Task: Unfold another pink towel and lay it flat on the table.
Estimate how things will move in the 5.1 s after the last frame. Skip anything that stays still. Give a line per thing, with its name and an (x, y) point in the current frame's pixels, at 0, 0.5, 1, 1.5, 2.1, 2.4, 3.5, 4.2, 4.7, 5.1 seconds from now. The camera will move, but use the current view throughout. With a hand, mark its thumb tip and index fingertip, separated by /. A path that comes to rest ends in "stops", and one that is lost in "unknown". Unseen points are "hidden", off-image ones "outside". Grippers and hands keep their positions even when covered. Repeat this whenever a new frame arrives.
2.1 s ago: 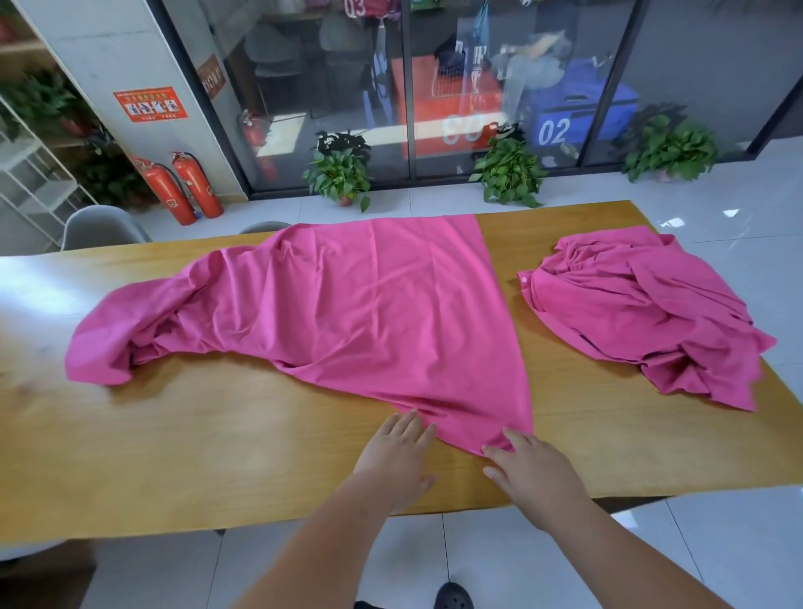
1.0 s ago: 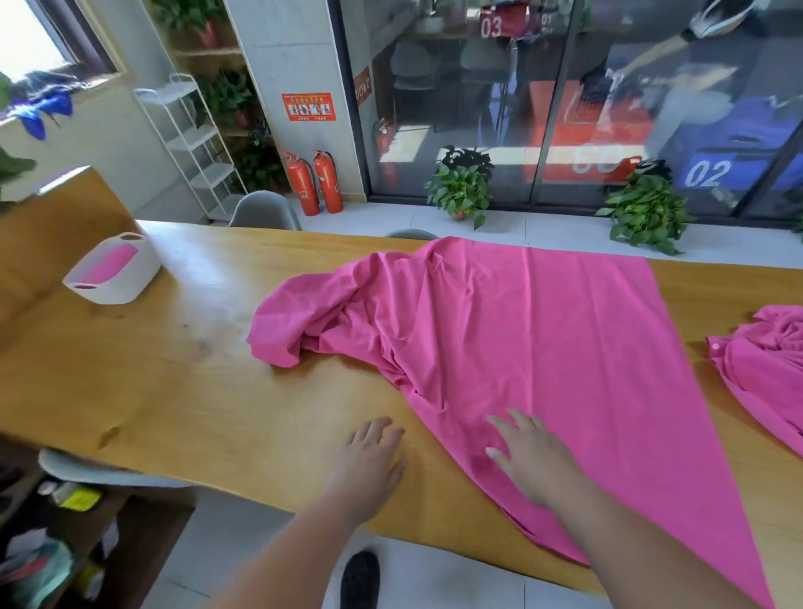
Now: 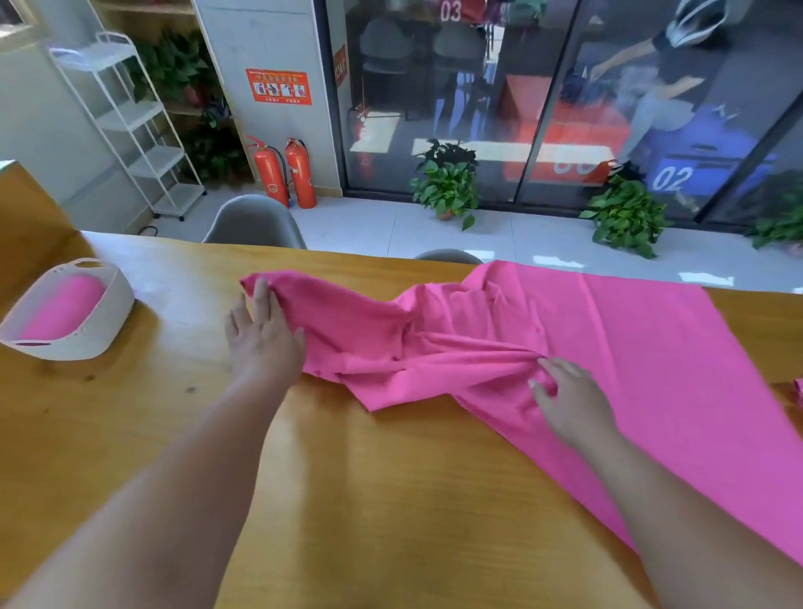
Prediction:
large pink towel: (552, 370) (550, 383) (558, 393) (555, 407) (548, 417) (547, 429) (534, 403) (532, 418) (494, 417) (425, 420)
left hand: (300, 330)/(266, 291) (407, 449)/(406, 406) (320, 340)/(330, 328) (432, 493)/(433, 457) (367, 552)/(357, 528) (357, 583)/(348, 551) (216, 439)/(217, 410) (319, 373)/(331, 341) (241, 346)/(245, 352) (111, 465)/(126, 455)
right hand: (534, 380)/(541, 363) (514, 481)/(518, 445) (519, 494)/(516, 489) (532, 505)/(542, 525) (497, 558)/(517, 556) (479, 545)/(504, 557) (375, 349)/(395, 330) (380, 421)/(406, 385) (365, 410)/(397, 392) (298, 450)/(331, 418)

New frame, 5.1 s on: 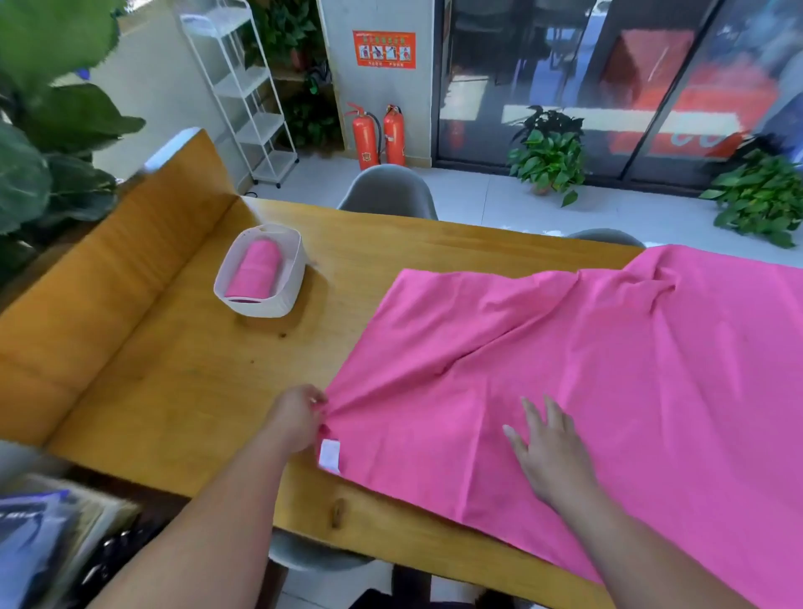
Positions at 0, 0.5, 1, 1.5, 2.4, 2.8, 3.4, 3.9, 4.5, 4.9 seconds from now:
large pink towel: (621, 408) (597, 425) (614, 428) (644, 398) (625, 360) (622, 367) (619, 346) (601, 347) (577, 320) (540, 314)
left hand: (314, 417)/(323, 409) (335, 447)/(326, 442) (347, 429)/(336, 414) (415, 359)/(408, 329) (488, 326)/(484, 323) (458, 320)/(464, 297) (467, 298)/(462, 288) (461, 306)/(451, 284) (410, 257)/(400, 232) (408, 251)/(390, 235)
right hand: (507, 425)/(527, 397) (475, 478)/(498, 435) (500, 452)/(510, 434) (540, 403)/(549, 374) (545, 368)/(548, 350) (545, 364)/(548, 358) (539, 367)/(546, 352) (535, 363)/(547, 360) (511, 319)/(522, 300) (518, 268)/(539, 256)

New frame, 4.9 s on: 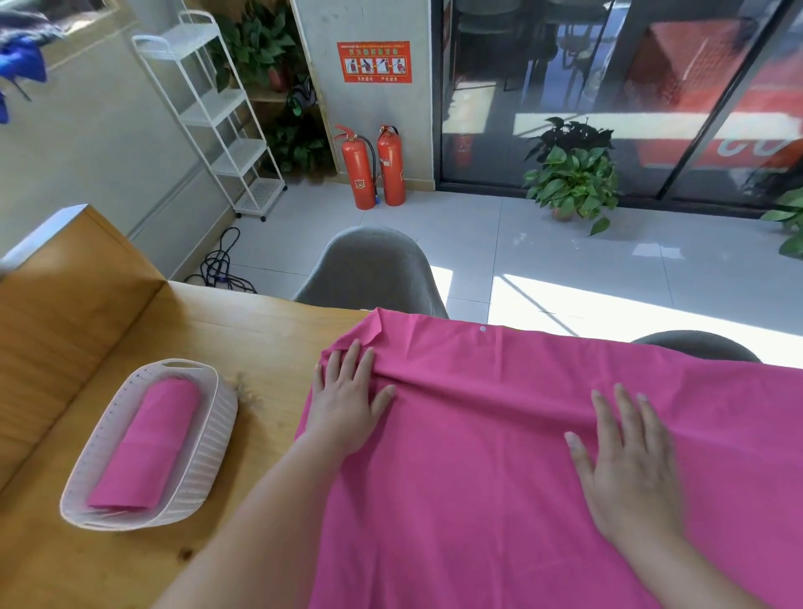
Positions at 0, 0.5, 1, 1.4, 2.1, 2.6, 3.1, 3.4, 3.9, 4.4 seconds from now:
large pink towel: (602, 477) (539, 446) (607, 563) stops
left hand: (392, 383)/(368, 349) (369, 324)/(345, 299) (363, 429)/(331, 391) (352, 437)/(318, 396) outside outside outside outside outside outside
right hand: (572, 434)/(601, 400) (542, 401)/(579, 364) (548, 397)/(580, 367) (547, 397)/(579, 363) outside outside outside outside unknown

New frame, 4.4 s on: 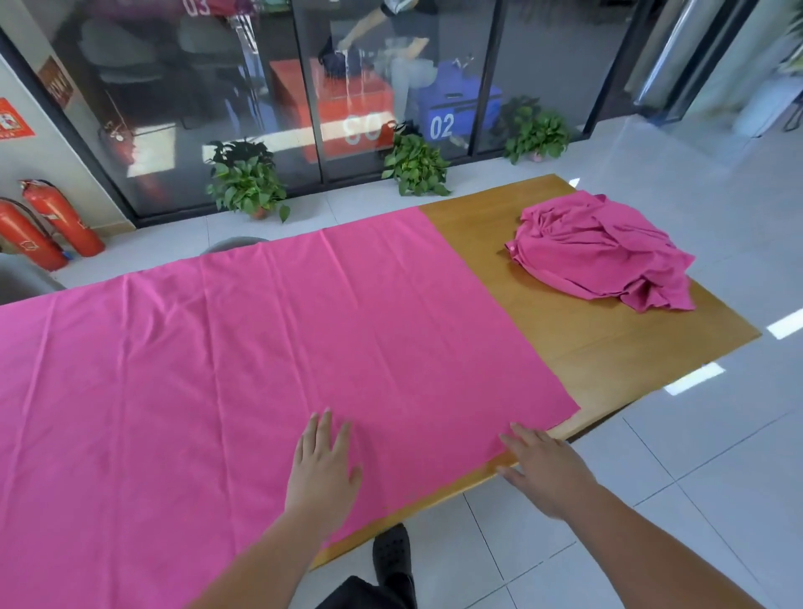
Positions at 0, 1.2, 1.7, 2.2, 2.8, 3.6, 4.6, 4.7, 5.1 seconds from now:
left hand: (357, 456)/(343, 412) (498, 447)/(472, 402) (493, 473)/(457, 437) (443, 488)/(409, 451) outside/(215, 606) outside outside outside outside
right hand: (496, 461)/(503, 430) (564, 402)/(548, 361) (587, 413)/(561, 365) (523, 428)/(504, 384) (335, 563)/(315, 502) outside outside outside outside

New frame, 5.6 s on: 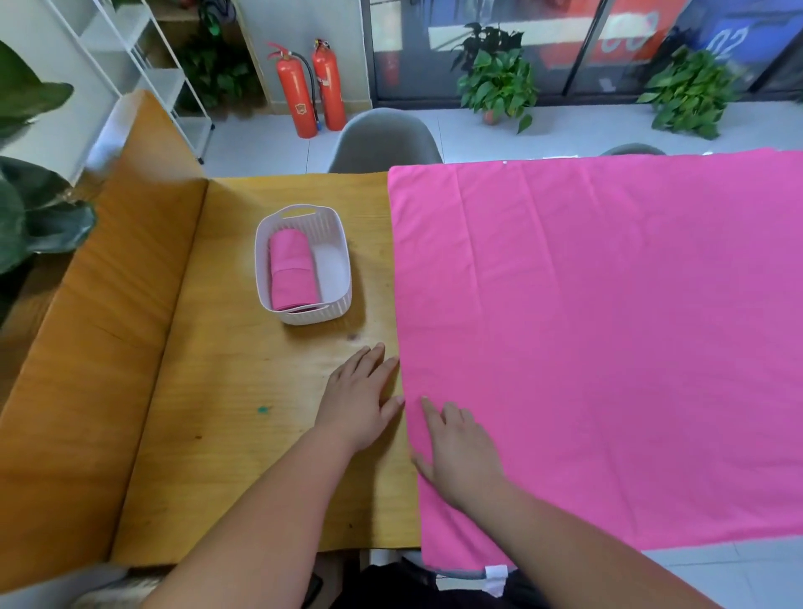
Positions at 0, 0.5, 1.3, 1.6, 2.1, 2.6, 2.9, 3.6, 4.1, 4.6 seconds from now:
large pink towel: (621, 339) (645, 350) (678, 341) (697, 349) (787, 346) outside outside outside outside outside
left hand: (402, 394)/(393, 356) (426, 337)/(403, 316) (397, 314)/(404, 293) (423, 292)/(438, 265) (575, 237)/(535, 198) (795, 191)/(721, 142) outside outside outside outside
right hand: (414, 451)/(427, 394) (457, 444)/(437, 401) (427, 449)/(422, 434) (501, 443)/(478, 432) (651, 406)/(656, 350) outside outside outside outside outside

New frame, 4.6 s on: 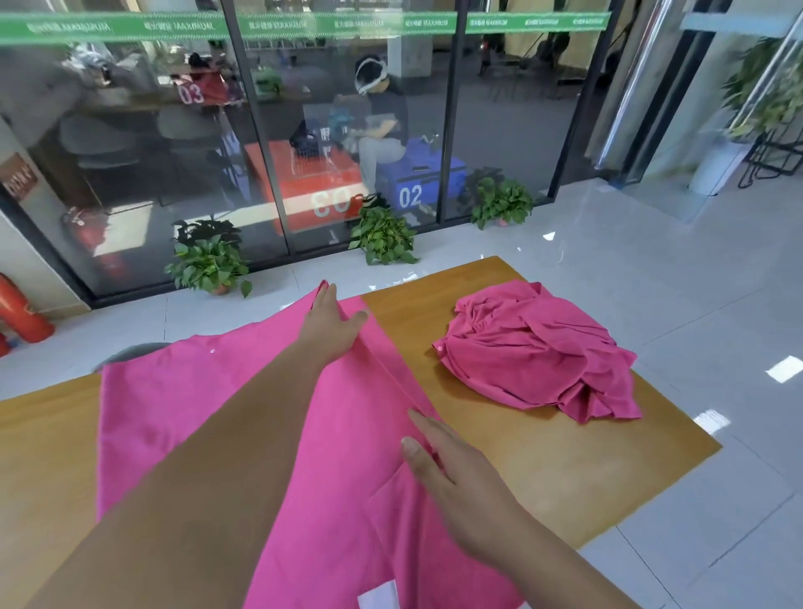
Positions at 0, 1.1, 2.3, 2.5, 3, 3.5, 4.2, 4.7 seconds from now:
large pink towel: (320, 439) (303, 490) (311, 502) (311, 495) (313, 499) (317, 499) (314, 504) (313, 505)
left hand: (364, 311)/(331, 286) outside/(360, 590) outside outside outside outside outside outside
right hand: (407, 442)/(410, 406) (443, 496)/(465, 503) (515, 518)/(504, 512) (528, 555)/(521, 556) (533, 575)/(542, 581) (535, 586)/(540, 570) (540, 576)/(523, 574) (535, 576)/(516, 572)

